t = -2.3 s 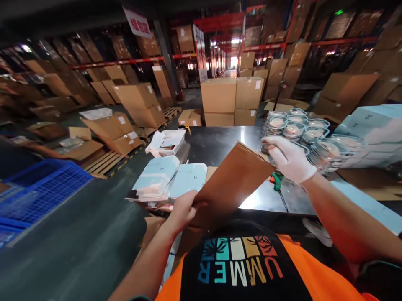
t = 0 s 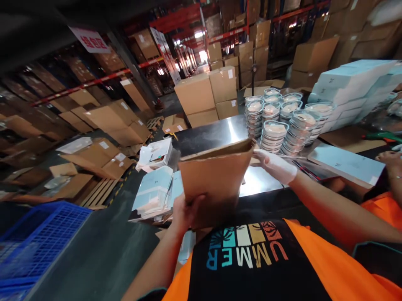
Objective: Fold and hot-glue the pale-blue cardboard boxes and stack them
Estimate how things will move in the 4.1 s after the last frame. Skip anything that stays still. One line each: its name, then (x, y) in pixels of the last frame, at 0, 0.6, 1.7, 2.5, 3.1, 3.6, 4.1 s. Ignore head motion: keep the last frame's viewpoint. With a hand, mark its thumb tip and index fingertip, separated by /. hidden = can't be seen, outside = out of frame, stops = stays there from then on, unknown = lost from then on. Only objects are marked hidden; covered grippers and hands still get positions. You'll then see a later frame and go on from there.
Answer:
folded brown cardboard sheet: (215, 184) (209, 167) (214, 172) (223, 181) (219, 166) (207, 156) (215, 169)
left hand: (203, 192)/(203, 194) (197, 185)/(197, 191) (199, 189)/(198, 192) (203, 199)/(200, 201) (202, 188)/(199, 189) (194, 183)/(191, 186) (198, 188)/(196, 188)

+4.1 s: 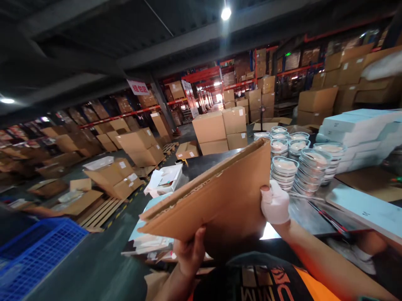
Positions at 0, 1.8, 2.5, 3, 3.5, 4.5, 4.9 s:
folded brown cardboard sheet: (220, 205) (192, 161) (208, 178) (213, 185) (228, 208) (234, 223) (235, 226)
red and black utility knife: (332, 222) (332, 222) (332, 222) (332, 222) (332, 222) (319, 218) (305, 256)
left hand: (201, 225)/(198, 225) (196, 220)/(193, 217) (205, 222)/(202, 221) (211, 222)/(211, 221) (215, 236)/(214, 233) unknown
right hand: (261, 183)/(262, 192) (264, 186)/(269, 201) (260, 194)/(262, 199) (263, 189)/(267, 201) (280, 169)/(270, 180) (321, 224)/(326, 226) (310, 256)/(308, 254)

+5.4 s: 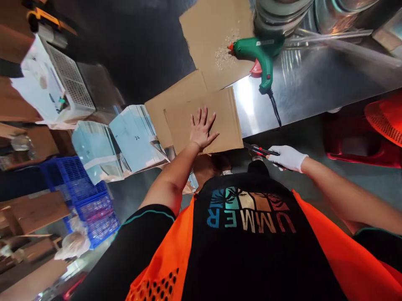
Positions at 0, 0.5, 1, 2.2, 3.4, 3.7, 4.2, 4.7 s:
folded brown cardboard sheet: (204, 123) (204, 120) (204, 118) (202, 118) (213, 119) (215, 120) (215, 121) (214, 125)
red and black utility knife: (265, 153) (262, 145) (260, 145) (255, 151) (262, 150) (257, 152) (225, 158) (216, 160)
left hand: (221, 132)/(213, 113) (224, 136)/(214, 112) (227, 136)/(216, 111) (227, 139)/(216, 110) (227, 139)/(223, 113) (226, 138)/(224, 112) (228, 139)/(224, 112) (225, 136)/(222, 111)
right hand: (265, 158)/(267, 159) (265, 147)/(270, 151) (257, 151)/(261, 152) (255, 156)/(258, 158) (257, 154)/(262, 156) (249, 158)/(255, 161) (224, 165)/(229, 168) (216, 166)/(220, 170)

